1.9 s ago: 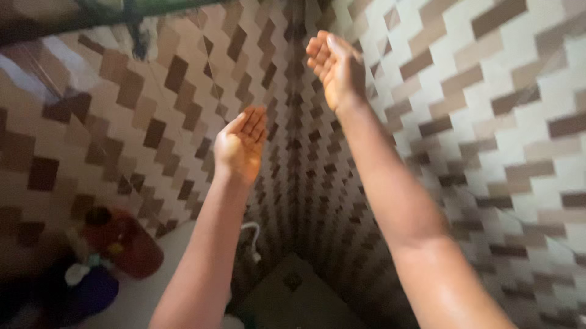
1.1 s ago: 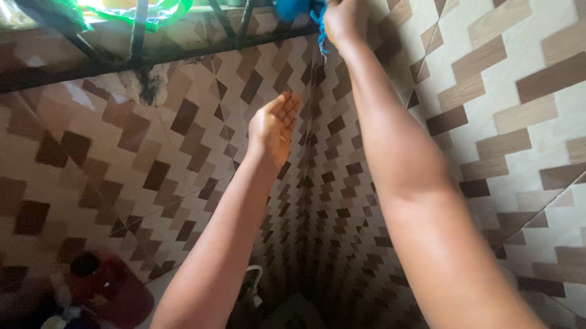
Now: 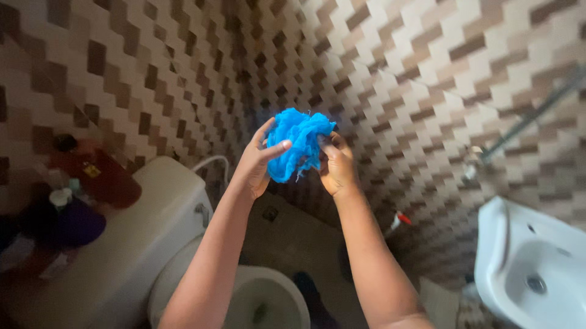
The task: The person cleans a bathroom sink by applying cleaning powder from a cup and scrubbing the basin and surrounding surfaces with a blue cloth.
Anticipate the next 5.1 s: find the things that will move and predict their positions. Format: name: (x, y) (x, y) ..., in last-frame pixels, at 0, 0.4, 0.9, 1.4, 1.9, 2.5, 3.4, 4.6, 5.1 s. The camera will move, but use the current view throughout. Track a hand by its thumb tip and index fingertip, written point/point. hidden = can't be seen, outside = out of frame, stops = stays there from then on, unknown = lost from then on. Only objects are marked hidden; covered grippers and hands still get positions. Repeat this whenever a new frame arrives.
blue mesh cloth: (297, 142) (336, 217) (451, 274) (582, 320) outside outside outside (584, 311) (584, 311)
left hand: (289, 145)/(273, 120) (317, 219)/(313, 188) (412, 260)/(410, 244) (527, 295)/(525, 282) (541, 284)/(552, 278) (559, 284)/(563, 279) (540, 280)/(537, 270) (575, 286)/(570, 280) (571, 281)/(566, 274)
right hand: (320, 138)/(319, 134) (365, 208)/(359, 199) (465, 272)/(457, 260) (582, 318)/(569, 305) (585, 316)/(572, 306) outside/(581, 288) (575, 313)/outside outside outside

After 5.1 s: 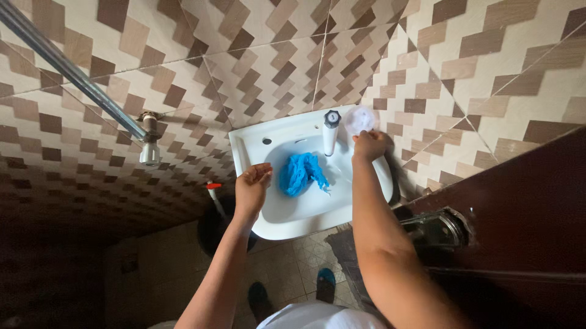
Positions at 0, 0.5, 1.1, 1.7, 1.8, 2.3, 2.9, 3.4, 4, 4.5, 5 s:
clear plastic cup of cleaning powder: (362, 122) (313, 162) (283, 181) (279, 182) (272, 180) (235, 182) (240, 183) (253, 185) (246, 190) (227, 192) (238, 183)
left hand: (270, 173)/(270, 166) (280, 173)/(277, 166) (270, 185)/(272, 178) (263, 187)/(265, 182) (255, 186)/(256, 180) (217, 191)/(221, 185) (222, 191)/(225, 186) (236, 192)/(239, 187) (229, 196)/(232, 191) (209, 198)/(212, 193) (221, 188)/(224, 184)
right hand: (363, 131)/(367, 130) (332, 160)/(332, 156) (292, 178)/(293, 171) (281, 181)/(279, 179) (285, 171)/(283, 168) (291, 157)/(287, 155) (296, 140)/(294, 139) (265, 177)/(263, 174) (251, 179)/(248, 178) (237, 137)/(234, 137) (280, 108)/(278, 109)

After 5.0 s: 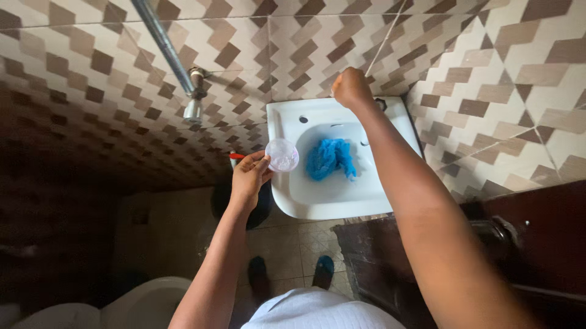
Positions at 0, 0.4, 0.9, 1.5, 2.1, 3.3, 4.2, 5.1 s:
clear plastic cup of cleaning powder: (281, 155) (301, 153) (337, 149) (367, 152) (359, 159) (343, 176) (287, 206) (205, 293)
left hand: (266, 156)/(267, 153) (284, 153)/(284, 149) (321, 147)/(320, 145) (340, 149)/(340, 147) (333, 153)/(334, 151) (324, 160)/(325, 157) (275, 180)/(279, 175) (207, 255)/(210, 242)
right hand: (336, 89)/(334, 90) (343, 97)/(342, 98) (327, 157)/(330, 157) (432, 102)/(437, 103) (416, 137)/(417, 139) (400, 151)/(396, 152) (331, 177)/(333, 170) (238, 222)/(237, 219)

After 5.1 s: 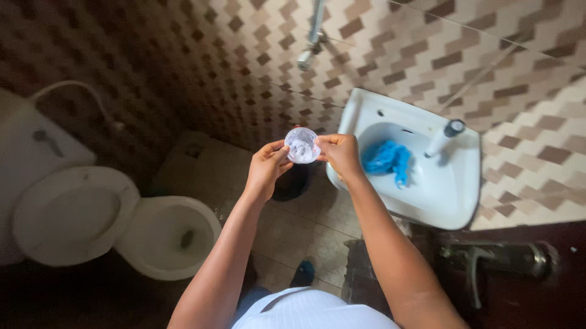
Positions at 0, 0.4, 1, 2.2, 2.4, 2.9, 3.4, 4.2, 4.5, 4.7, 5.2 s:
clear plastic cup of cleaning powder: (302, 145) (194, 148) (24, 65) outside outside outside hidden hidden hidden hidden hidden
left hand: (286, 146)/(288, 143) (198, 151)/(206, 148) (48, 95)/(58, 93) (8, 56)/(21, 58) (18, 64)/(35, 66) (75, 97)/(91, 95) (167, 104)/(179, 101) (308, 108)/(314, 108) (326, 105)/(331, 106) (338, 102)/(343, 104) (391, 110)/(392, 112)
right hand: (316, 140)/(314, 140) (235, 138)/(235, 140) (91, 74)/(94, 77) (76, 39)/(73, 44) (94, 42)/(87, 50) (166, 73)/(155, 81) (260, 98)/(250, 101) (367, 120)/(355, 120) (381, 120)/(371, 118) (392, 125)/(384, 123) (426, 148)/(418, 145)

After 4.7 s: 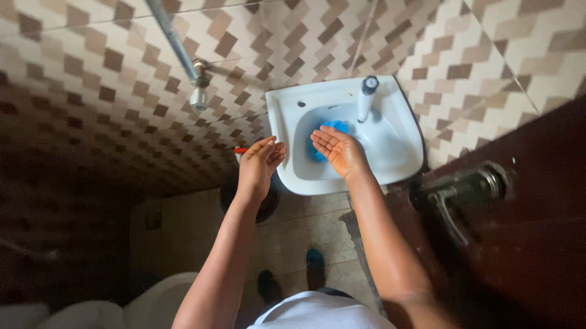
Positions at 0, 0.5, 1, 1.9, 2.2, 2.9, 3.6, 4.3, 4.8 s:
left hand: (270, 142)/(276, 139) (322, 116)/(323, 114) (376, 83)/(385, 68) (378, 74)/(373, 75) (373, 74)/(372, 75) (373, 73)/(372, 74) (372, 74)/(373, 74) (367, 78)/(381, 66) (310, 131)/(311, 120)
right hand: (333, 129)/(323, 129) (373, 124)/(363, 123) (382, 113)/(376, 113) (371, 116)/(362, 117) (358, 115)/(354, 109) (356, 116)/(352, 110) (360, 113)/(355, 107) (356, 118)/(354, 115) (332, 102)/(337, 109)

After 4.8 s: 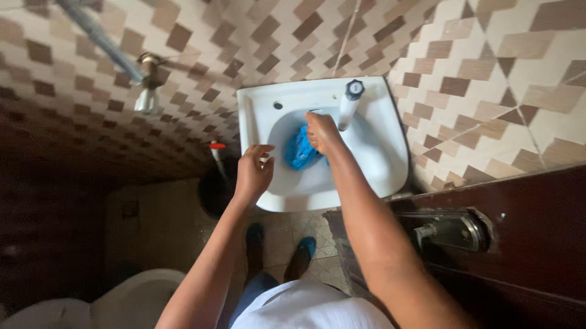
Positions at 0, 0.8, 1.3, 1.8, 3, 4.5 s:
blue mesh cloth: (300, 149) (293, 148) (286, 140) (264, 100) (253, 134) (327, 103)
left hand: (272, 159)/(273, 146) (247, 163)/(245, 153) (236, 154)/(236, 147) (229, 165)/(226, 158) (240, 162)/(242, 153) (243, 154)/(231, 123)
right hand: (307, 115)/(312, 123) (292, 156)/(301, 132) (283, 126)/(288, 132) (258, 113)/(254, 93) (258, 137)/(251, 130) (305, 98)/(306, 91)

